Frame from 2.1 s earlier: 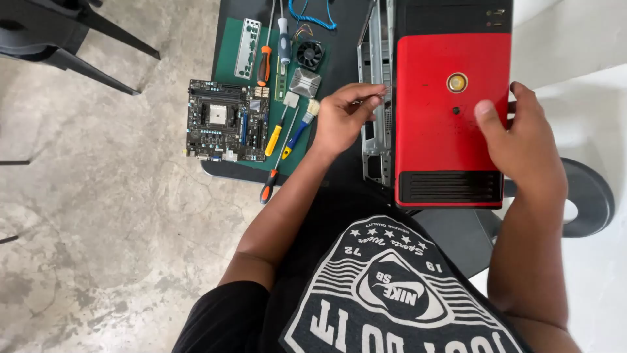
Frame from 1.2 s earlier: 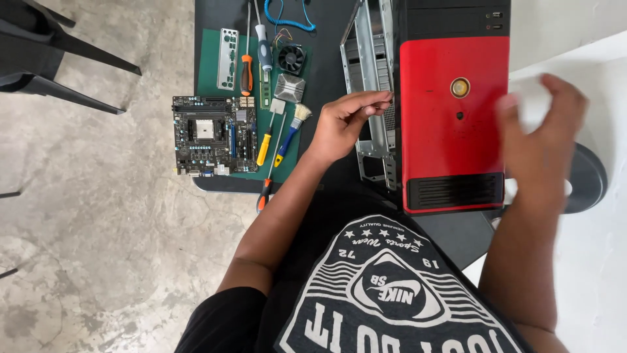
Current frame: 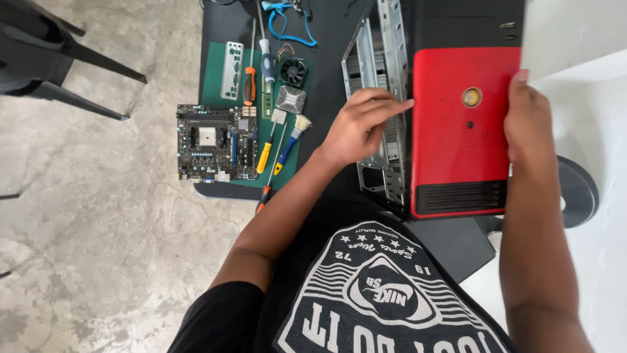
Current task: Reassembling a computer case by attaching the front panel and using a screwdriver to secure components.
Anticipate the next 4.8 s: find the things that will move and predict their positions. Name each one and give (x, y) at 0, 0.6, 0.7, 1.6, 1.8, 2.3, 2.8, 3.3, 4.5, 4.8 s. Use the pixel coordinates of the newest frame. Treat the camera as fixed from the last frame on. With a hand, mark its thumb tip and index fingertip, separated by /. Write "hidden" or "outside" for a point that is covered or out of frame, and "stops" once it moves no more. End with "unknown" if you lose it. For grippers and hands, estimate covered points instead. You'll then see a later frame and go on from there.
red and black front panel: (466, 108) (477, 105) (469, 105) (459, 101) (459, 103) (442, 107) (423, 100) (417, 93) (413, 99) (385, 110)
metal computer case chassis: (384, 83) (385, 78) (383, 80) (381, 77) (381, 77) (367, 73) (353, 82) (350, 79) (353, 100) (453, 70)
left hand: (379, 113)/(409, 103) (412, 118)/(424, 92) (409, 122)/(422, 90) (424, 126)/(410, 97) (421, 129)/(405, 96) (401, 130)/(384, 95) (378, 128)/(364, 107) (386, 127)/(364, 101) (381, 144)/(363, 112) (366, 155)/(358, 131)
right hand: (523, 67)/(494, 88) (544, 52)/(514, 68) (533, 50)/(504, 76) (500, 56)/(508, 96) (496, 59)/(488, 91) (483, 77)/(489, 118) (461, 88)/(456, 84) (460, 74)/(469, 77) (445, 98)/(454, 88) (398, 117)/(424, 85)

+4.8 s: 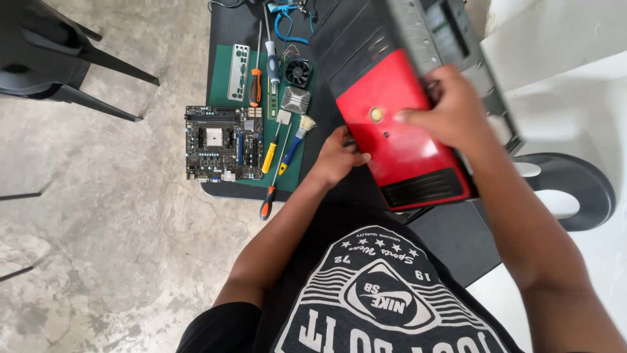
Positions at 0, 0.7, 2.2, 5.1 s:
red and black front panel: (387, 110) (364, 167) (364, 197) (373, 192)
metal computer case chassis: (456, 69) (422, 114) (422, 137) hidden
left hand: (369, 155)/(361, 131) (341, 165)/(361, 126) (337, 184)/(341, 170) (345, 194)/(330, 183)
right hand: (399, 117)/(426, 84) (373, 175)/(382, 155) (410, 194)/(421, 186) unknown

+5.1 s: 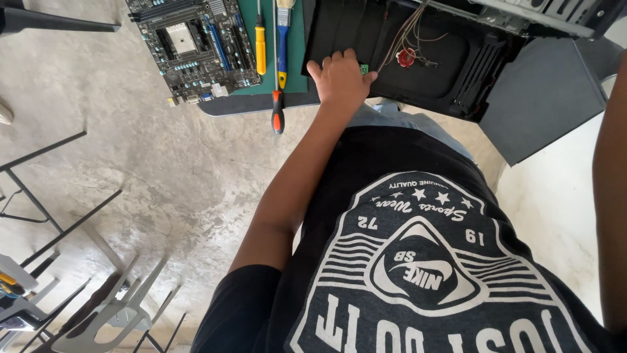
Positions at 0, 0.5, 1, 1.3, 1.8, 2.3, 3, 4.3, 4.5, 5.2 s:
yellow-handled screwdriver: (261, 39) (261, 39) (261, 39) (261, 39) (261, 39) (261, 39) (261, 54) (368, 79) (369, 80) (369, 74)
left hand: (374, 75)/(350, 62) (370, 15)/(365, 7) outside/(373, 12) (381, 2)/(369, 23) outside/(361, 3) (254, 64)/(242, 63) (225, 99)/(231, 93) (342, 91)/(340, 84) (349, 91)/(348, 87) (349, 84)/(345, 83)

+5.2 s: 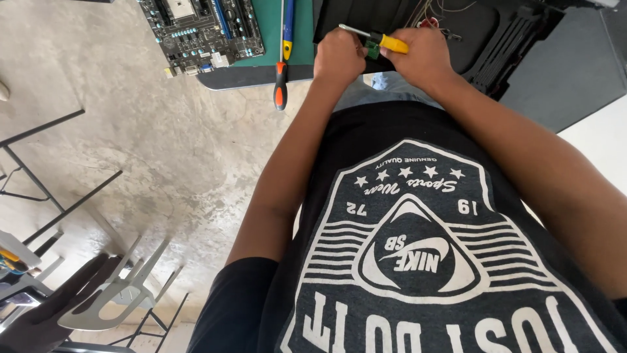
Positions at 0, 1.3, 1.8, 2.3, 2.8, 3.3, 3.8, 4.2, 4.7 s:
yellow-handled screwdriver: (386, 41) (376, 37) (375, 36) (375, 35) (375, 32) (375, 33) (374, 35) (375, 36) (393, 61)
right hand: (381, 49)/(386, 41) (371, 51)/(381, 34) (371, 49)/(383, 36) (371, 50)/(382, 34) (371, 50)/(382, 36) (371, 50)/(383, 36) (371, 50)/(383, 35) (370, 51)/(383, 36) (393, 76)/(409, 62)

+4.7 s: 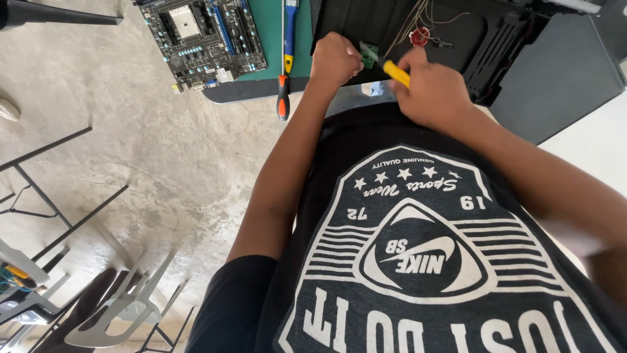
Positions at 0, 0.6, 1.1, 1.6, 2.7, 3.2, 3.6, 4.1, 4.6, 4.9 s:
yellow-handled screwdriver: (391, 69) (386, 76) (383, 75) (382, 71) (380, 72) stops
left hand: (352, 65)/(357, 65) (353, 70)/(351, 65) (358, 71)/(352, 67) (356, 69)/(350, 63) (352, 68)/(347, 50) (354, 65)/(348, 65) (351, 65)/(346, 60) (355, 70)/(348, 51) (353, 64)/(347, 60) (353, 63)/(350, 62)
right hand: (391, 82)/(406, 69) (390, 86)/(400, 78) (383, 82)/(396, 75) (377, 73)/(393, 71) (378, 80)/(389, 67) (378, 84)/(387, 70) (379, 87)/(392, 76) (379, 86)/(389, 69) (378, 87)/(387, 70) (374, 84)/(388, 68)

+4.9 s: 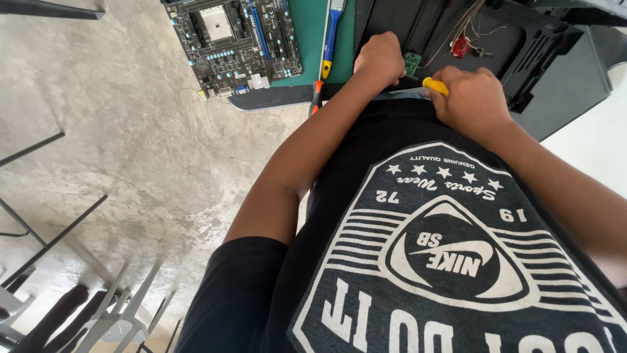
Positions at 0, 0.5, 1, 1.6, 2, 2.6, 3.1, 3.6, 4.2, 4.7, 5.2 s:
left hand: (402, 71)/(398, 70) (412, 92)/(406, 76) (414, 96)/(419, 84) (394, 84)/(421, 72) (419, 79)/(414, 82) (413, 76)/(412, 79) (410, 73)/(409, 85) (411, 88)/(422, 67) (410, 73)/(406, 79) (403, 65)/(411, 72) (405, 67)/(409, 71)
right hand: (427, 92)/(441, 77) (424, 58)/(438, 67) (436, 77)/(451, 99) (424, 80)/(451, 87) (450, 100)/(444, 82) (448, 101)/(445, 79) (415, 79)/(442, 79) (421, 89)/(432, 76) (431, 87)/(434, 89) (429, 87)/(428, 93) (429, 87)/(428, 82)

